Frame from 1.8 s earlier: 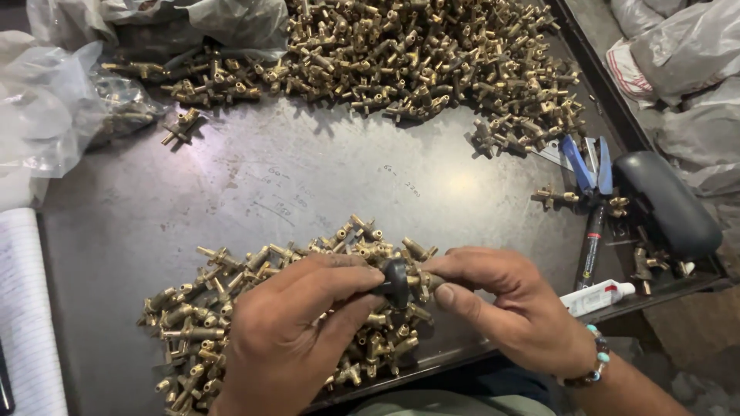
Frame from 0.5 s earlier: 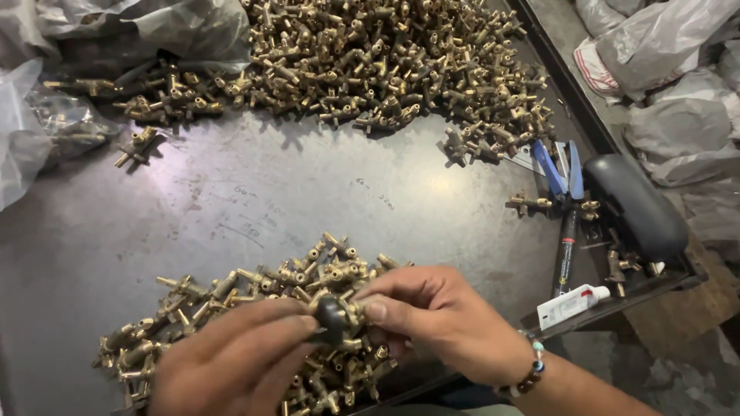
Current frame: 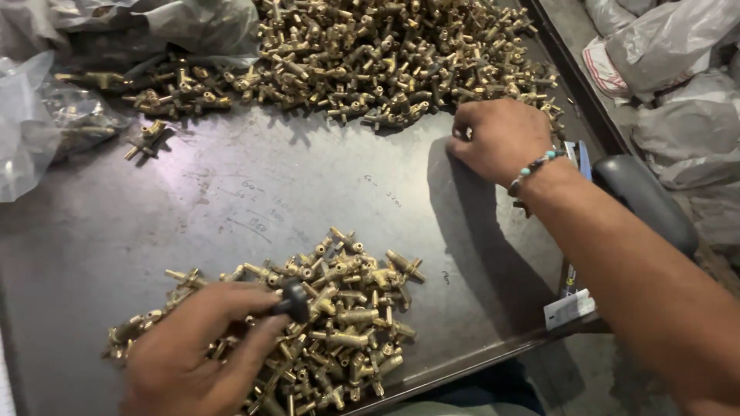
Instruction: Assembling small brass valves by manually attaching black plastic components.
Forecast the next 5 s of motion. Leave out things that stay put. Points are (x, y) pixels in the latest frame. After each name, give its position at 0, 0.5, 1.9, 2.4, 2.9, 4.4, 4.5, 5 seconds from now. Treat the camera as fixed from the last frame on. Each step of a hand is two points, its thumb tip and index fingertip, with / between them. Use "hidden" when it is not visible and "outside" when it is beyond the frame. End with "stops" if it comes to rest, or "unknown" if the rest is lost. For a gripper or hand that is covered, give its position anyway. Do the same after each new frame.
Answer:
black plastic knob: (294, 300) (375, 274) (375, 300) (356, 304) (283, 304) (379, 302) (382, 315) (388, 316)
brass valve: (465, 134) (412, 266) (406, 292) (394, 285) (361, 267) hidden hidden hidden
left hand: (273, 319)/(264, 297) (359, 294)/(347, 272) (359, 324)/(354, 297) (337, 329)/(327, 312) (259, 335)/(250, 310) (362, 318)/(355, 291) (364, 328)/(359, 303) (365, 328)/(365, 309)
right hand: (446, 145)/(460, 128) (435, 248)/(413, 250) (413, 291)/(398, 291) (434, 265)/(393, 260) (387, 299)/(363, 265) (423, 310)/(416, 289) (417, 322)/(414, 299) (419, 312)/(407, 295)

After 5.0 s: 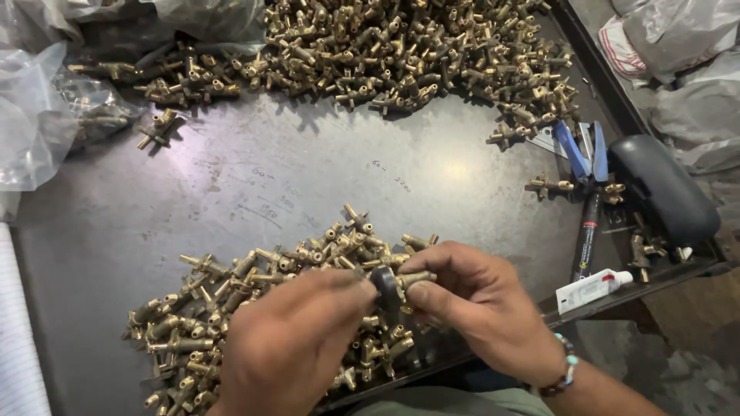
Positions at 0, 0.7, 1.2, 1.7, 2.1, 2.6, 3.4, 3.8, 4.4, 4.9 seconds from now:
black plastic knob: (385, 294) (293, 268) (296, 265) (307, 268) (327, 263) (375, 265) (371, 271) (385, 291) stops
brass valve: (410, 282) (390, 260) hidden hidden hidden hidden hidden hidden hidden hidden
brass valve: hidden hidden hidden (387, 216) (385, 213) (402, 264) (400, 269) (403, 277) (401, 278) (403, 286)
left hand: (361, 305)/(362, 286) (278, 289)/(266, 268) (286, 289)/(273, 266) (296, 289)/(282, 266) (314, 285)/(306, 264) (355, 280)/(349, 260) (347, 287)/(350, 264) (357, 303)/(359, 282) (356, 301)/(357, 279) (356, 310)/(359, 296)
right hand: (418, 291)/(406, 274) (421, 250)/(409, 230) (422, 92)/(422, 60) (407, 178)/(389, 152) (395, 219)/(387, 206) (424, 256)/(405, 256) (411, 273)/(398, 265) (414, 273)/(403, 287) (407, 278)/(397, 278) (410, 292)/(409, 280)

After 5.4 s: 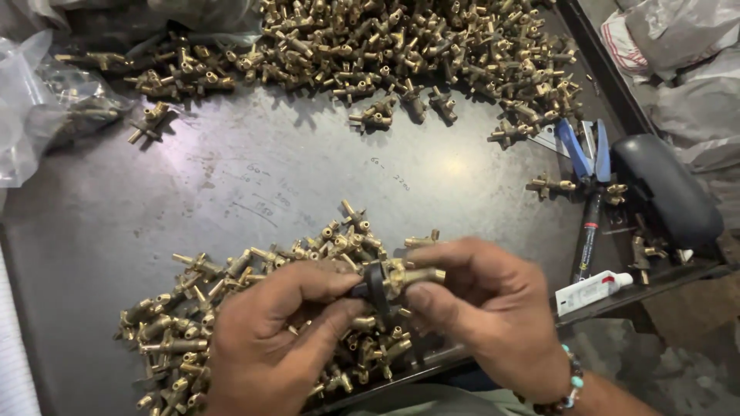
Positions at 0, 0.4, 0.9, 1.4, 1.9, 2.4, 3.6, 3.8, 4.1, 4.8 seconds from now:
black plastic knob: (375, 290) (362, 294) (299, 289) (281, 275) (323, 244) (368, 249) (256, 264) (289, 267) (320, 247) (380, 257)
brass valve: (407, 277) (389, 277) (394, 254) hidden hidden hidden hidden hidden hidden hidden
brass valve: (371, 119) (371, 119) (371, 119) (356, 119) (379, 160) (401, 244) (358, 264) (358, 264) (358, 264) hidden
brass valve: (413, 102) (413, 102) (413, 102) (413, 102) (413, 102) (413, 102) (413, 102) (406, 100) (412, 127) (405, 259)
left hand: (357, 313)/(354, 291) (349, 308)/(347, 294) (273, 318)/(269, 300) (261, 296)/(260, 279) (307, 265)/(300, 244) (350, 263)/(345, 242) (254, 289)/(239, 268) (274, 287)/(265, 266) (307, 270)/(296, 248) (356, 274)/(357, 251)
right hand: (423, 295)/(410, 267) (424, 266)/(392, 261) (423, 244)/(395, 245) (366, 135)/(372, 119) (390, 167)/(390, 156) (433, 231)/(413, 224) (398, 202)/(401, 173) (399, 124)/(424, 109) (416, 146)/(414, 141) (419, 274)/(404, 258)

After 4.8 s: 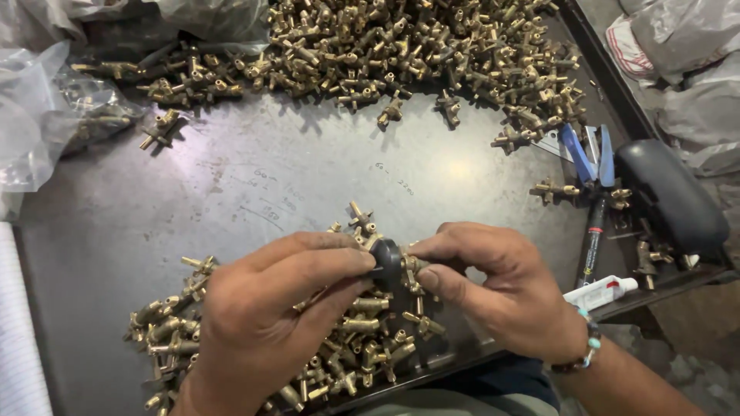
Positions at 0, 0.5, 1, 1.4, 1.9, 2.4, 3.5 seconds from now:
black plastic knob: (386, 263) (390, 283) (387, 290) (290, 275) (313, 262) (372, 262) (286, 270)
brass valve: (391, 111) (391, 111) (391, 111) (391, 111) (381, 151) (396, 263) (397, 306)
left hand: (362, 280)/(364, 257) (361, 292)/(361, 272) (352, 305)/(360, 287) (282, 294)/(269, 274) (307, 280)/(296, 259) (351, 271)/(347, 246) (269, 291)/(265, 267)
right hand: (425, 279)/(410, 263) (420, 294)/(412, 260) (424, 272)/(411, 286) (396, 165)/(392, 130) (392, 164)/(402, 154) (414, 272)/(407, 251) (434, 146)/(462, 114)

